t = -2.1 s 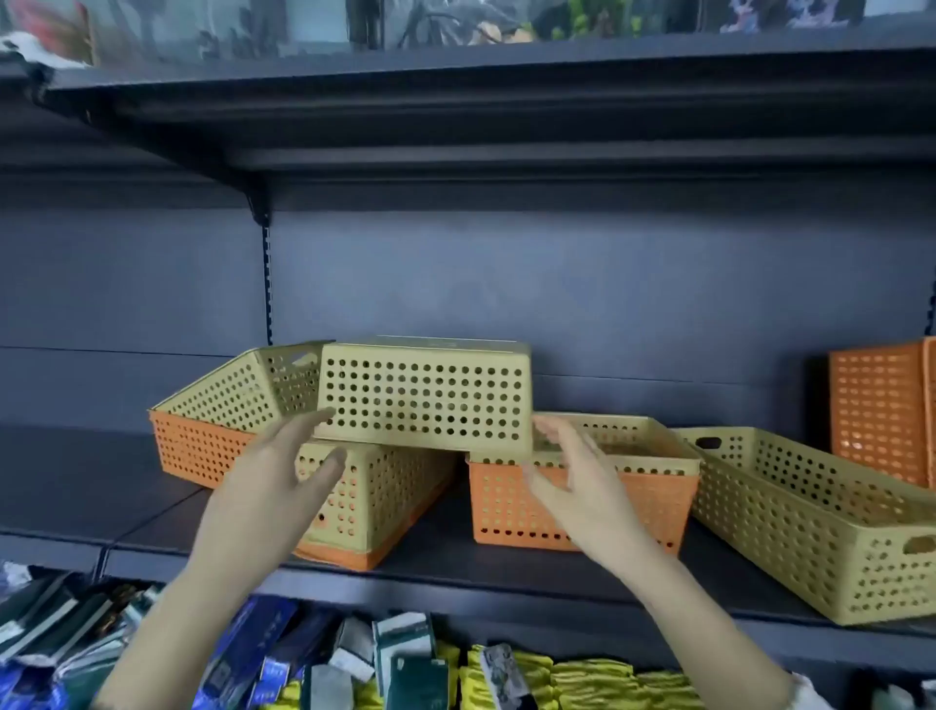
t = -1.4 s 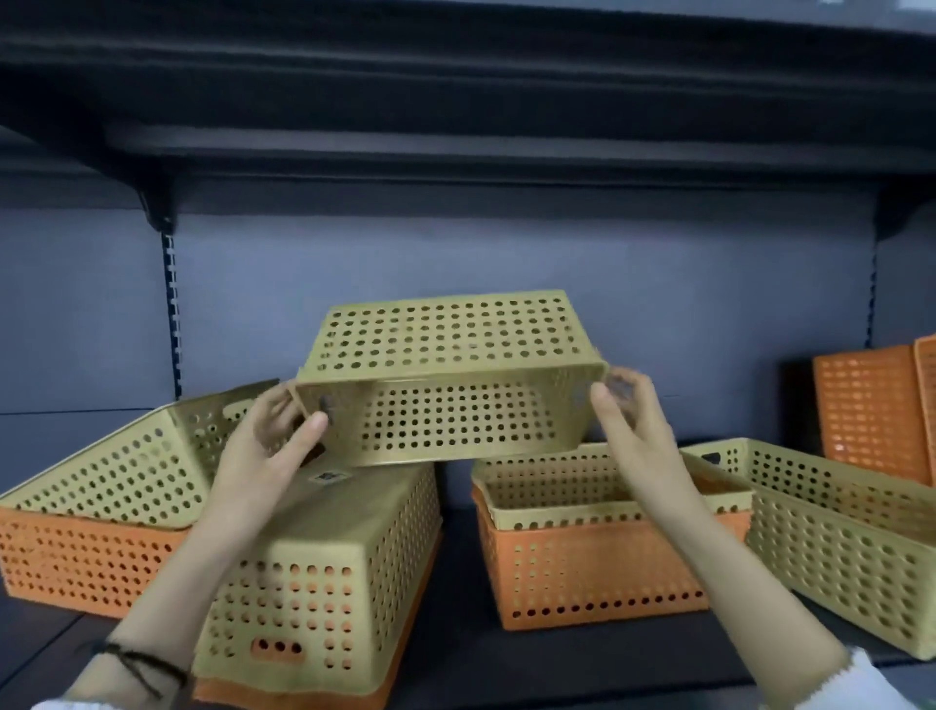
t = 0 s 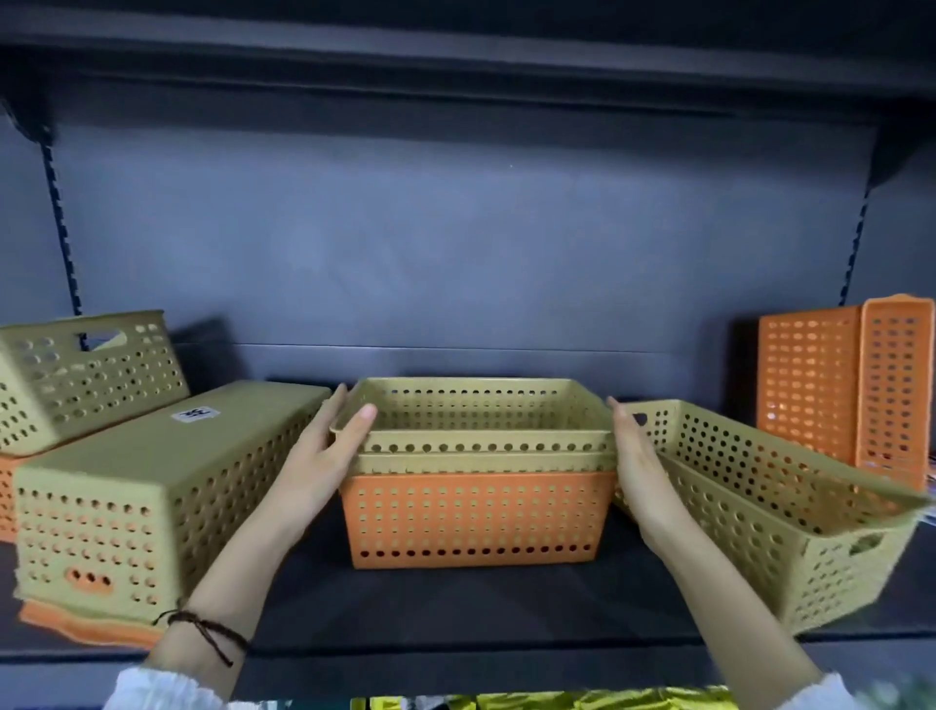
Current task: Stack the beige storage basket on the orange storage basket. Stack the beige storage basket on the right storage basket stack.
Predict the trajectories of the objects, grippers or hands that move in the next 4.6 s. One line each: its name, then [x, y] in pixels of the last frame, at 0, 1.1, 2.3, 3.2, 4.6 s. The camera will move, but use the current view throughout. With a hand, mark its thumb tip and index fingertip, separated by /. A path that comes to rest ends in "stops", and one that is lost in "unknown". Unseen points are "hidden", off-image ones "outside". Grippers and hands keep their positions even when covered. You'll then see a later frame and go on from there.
beige perforated storage basket: [475, 425] [481, 360] [739, 360] [671, 420] [666, 405]
beige perforated storage basket: [475, 463] [481, 415] [745, 426] [681, 472] [659, 434]
left hand: [381, 401]/[350, 378] [388, 390]/[360, 343] [607, 326]/[611, 342] [662, 395]/[649, 382] [142, 476]/[164, 405]
right hand: [619, 399]/[606, 393] [569, 411]/[587, 374] [882, 415]/outside [855, 450]/[821, 409] [317, 472]/[306, 409]

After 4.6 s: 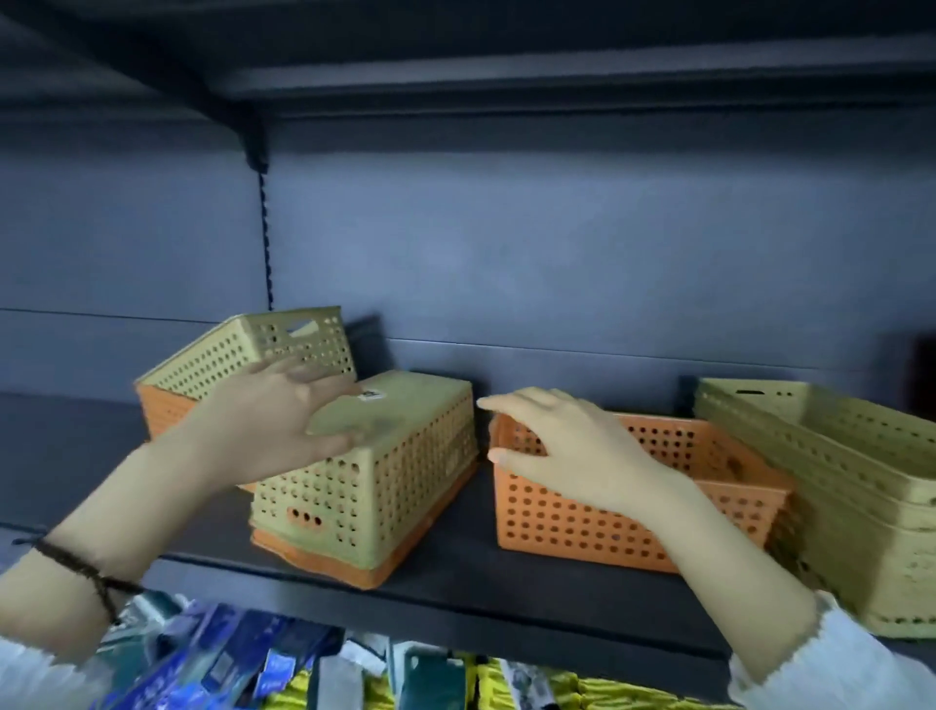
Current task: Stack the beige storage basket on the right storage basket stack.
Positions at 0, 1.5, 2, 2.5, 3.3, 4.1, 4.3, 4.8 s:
beige perforated storage basket: [373, 461] [435, 431] [453, 423] [461, 394] [487, 288] [406, 262] [453, 265] [547, 333]
orange perforated storage basket: [358, 568] [358, 495] [385, 491] [378, 510] [392, 477] stops
left hand: [366, 434]/[364, 382] [299, 454]/[291, 380] [329, 473]/[315, 400] [322, 472]/[316, 397] [299, 305]/[292, 240] [245, 254]/[214, 205] [270, 255]/[213, 192] [407, 303]/[358, 227]
right hand: [492, 448]/[478, 393] [383, 378]/[399, 362] [370, 404]/[418, 362] [377, 362]/[415, 331] [441, 235]/[468, 215] [407, 308]/[427, 267] [473, 300]/[459, 251] [640, 311]/[618, 276]

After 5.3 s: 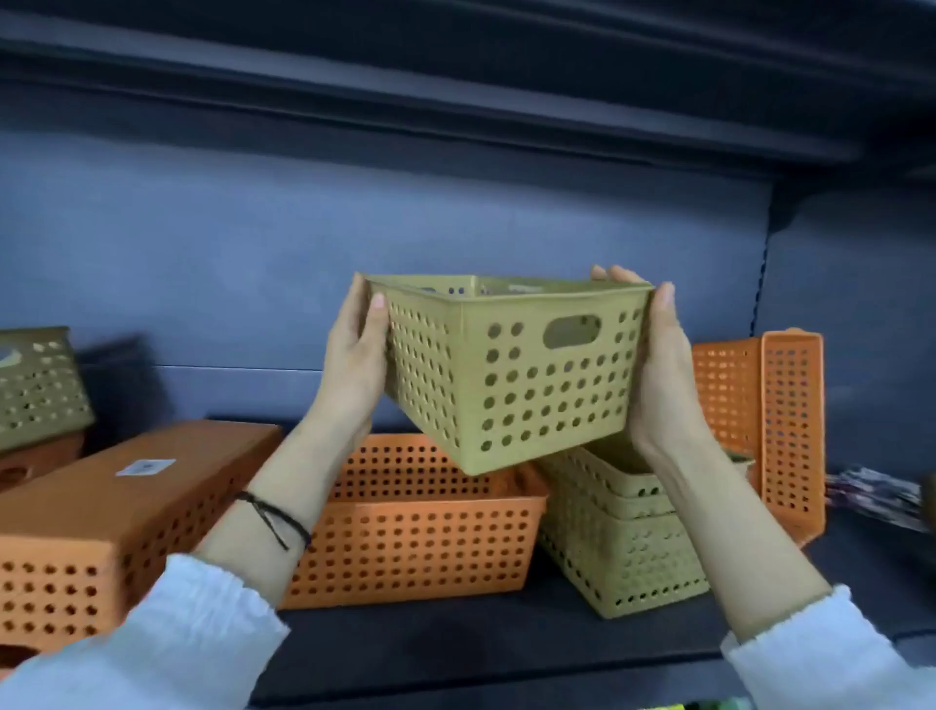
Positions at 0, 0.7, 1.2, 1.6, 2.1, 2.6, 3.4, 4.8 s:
beige perforated storage basket: [509, 366] [668, 386] [644, 423] [636, 432] [656, 449] stops
beige perforated storage basket: [37, 388] [37, 388] [37, 388] [37, 388] [37, 388] [37, 388] outside [412, 340]
left hand: [379, 299]/[367, 275] [640, 356]/[544, 313] [629, 413]/[582, 366] [614, 449]/[596, 411] [292, 445]/[274, 435] outside outside [275, 305]/[277, 293]
right hand: [655, 279]/[602, 276] [742, 334]/[724, 319] [778, 430]/[760, 423] [732, 441]/[726, 447] [422, 422]/[404, 378] [27, 428]/[28, 368] outside [533, 306]/[540, 251]

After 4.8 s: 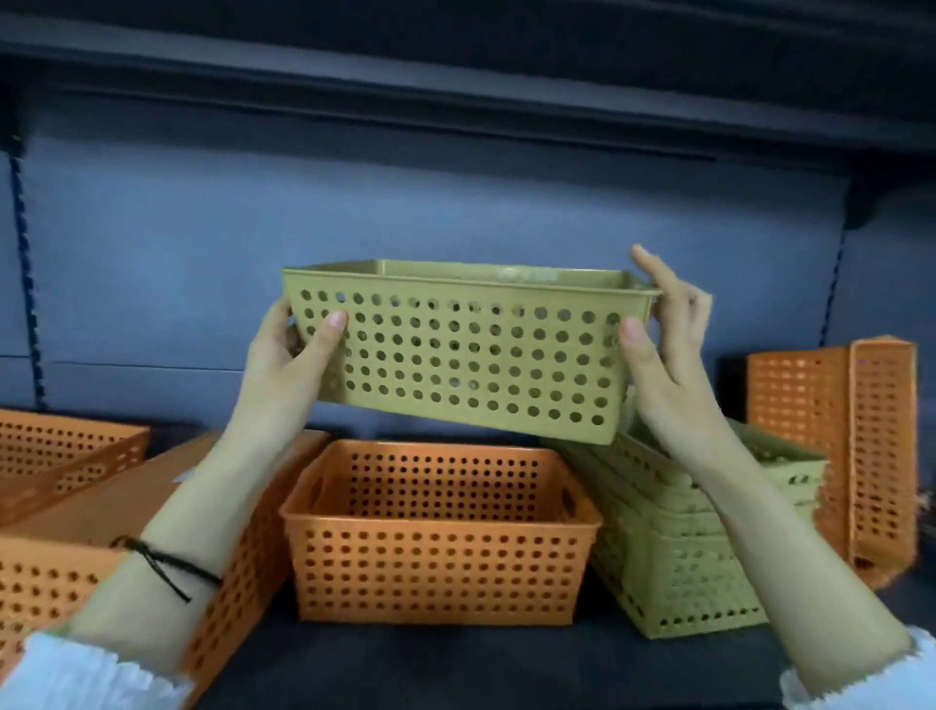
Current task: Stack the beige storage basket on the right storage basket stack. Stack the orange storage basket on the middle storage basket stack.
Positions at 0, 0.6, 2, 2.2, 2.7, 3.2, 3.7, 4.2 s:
beige perforated storage basket: [468, 348] [662, 374] [676, 401] [666, 414] [674, 421] stops
orange perforated storage basket: [837, 439] [837, 439] [837, 439] [837, 439] [837, 439] [879, 425] [773, 303] [680, 325]
left hand: [335, 313]/[337, 300] [705, 332]/[582, 304] [654, 369]/[675, 374] [679, 405]/[638, 379] [667, 409]/[626, 380] [675, 411]/[635, 380] [728, 341]/[720, 282] [586, 307]/[554, 326]
right hand: [624, 316]/[631, 255] [754, 352]/[779, 330] [807, 397]/[797, 366] [805, 443]/[782, 405] outside [918, 419]/[927, 466] [792, 358]/[769, 341] [823, 310]/[878, 248]

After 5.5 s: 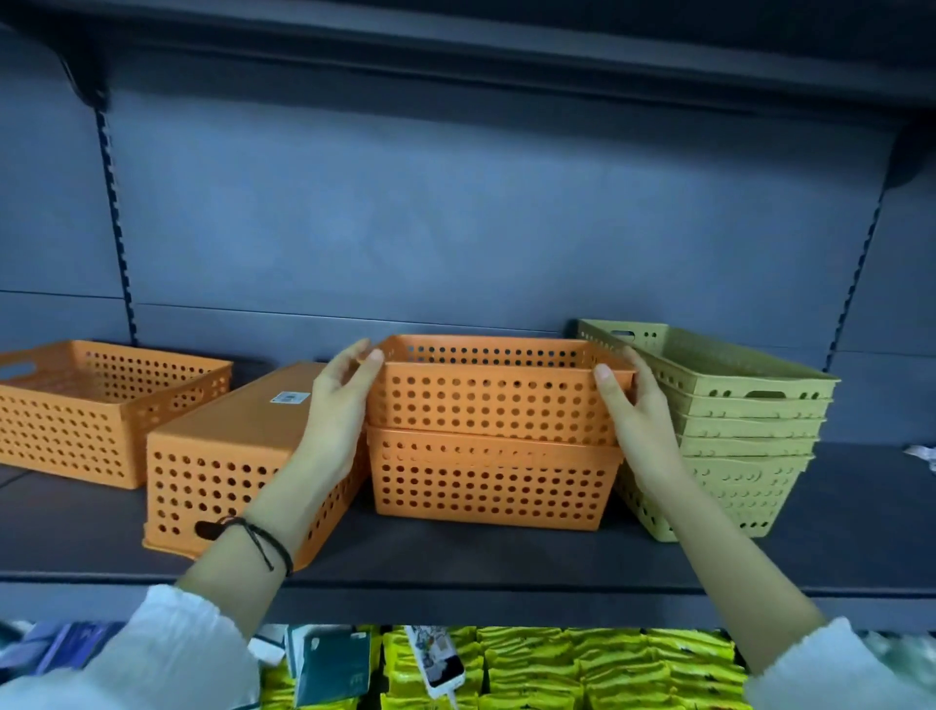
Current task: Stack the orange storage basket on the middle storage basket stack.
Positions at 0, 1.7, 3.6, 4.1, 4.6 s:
orange perforated storage basket: [497, 389] [454, 415] stops
orange perforated storage basket: [249, 468] [263, 423] hidden [477, 352] [485, 359]
left hand: [379, 351]/[377, 340] [204, 407]/[175, 361] unknown
right hand: [593, 361]/[620, 341] [352, 449]/[351, 419] unknown

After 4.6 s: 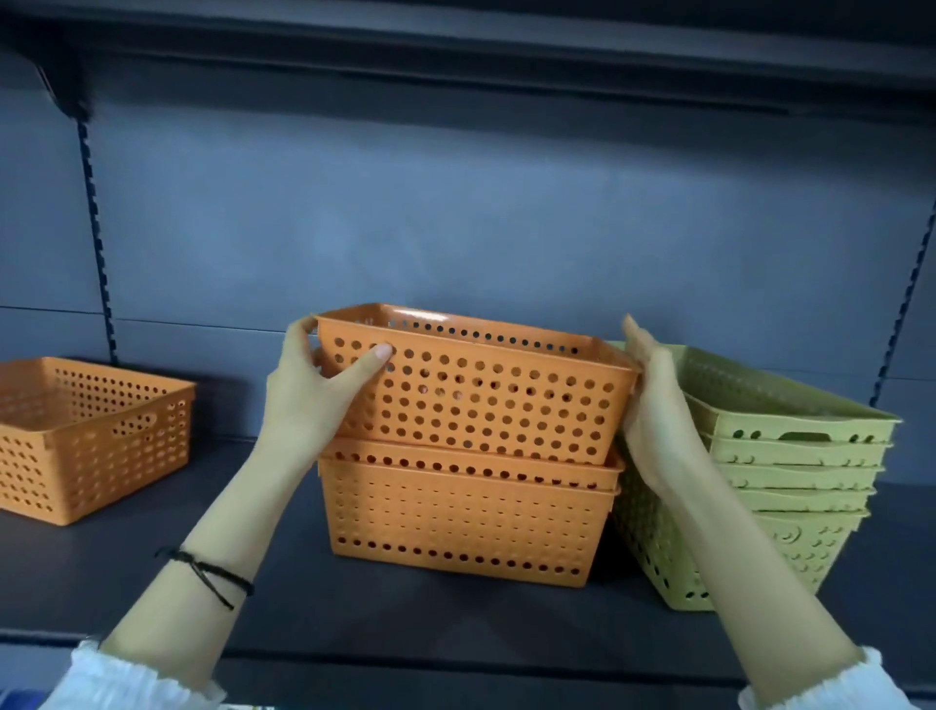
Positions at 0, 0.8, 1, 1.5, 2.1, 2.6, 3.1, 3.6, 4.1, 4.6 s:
orange perforated storage basket: [475, 385] [445, 414] [428, 404] [440, 415] stops
orange perforated storage basket: [85, 436] [85, 436] [85, 436] [85, 436] [113, 447] [129, 416] [216, 292] [444, 333] [444, 366] [444, 387]
left hand: [384, 345]/[334, 312] [339, 408]/[330, 406] [303, 415]/[305, 389] outside outside/[4, 395] outside [9, 269]/outside [309, 310]/[285, 271] [304, 345]/[295, 338] [309, 381]/[305, 382]
right hand: [628, 326]/[575, 339] [575, 401]/[549, 405] [494, 404]/[486, 400] [108, 469]/[116, 424] [106, 449]/[139, 426] [155, 405]/[187, 376] [269, 303]/[309, 257] [517, 318]/[561, 280] [537, 366]/[559, 330] [579, 401]/[564, 378]

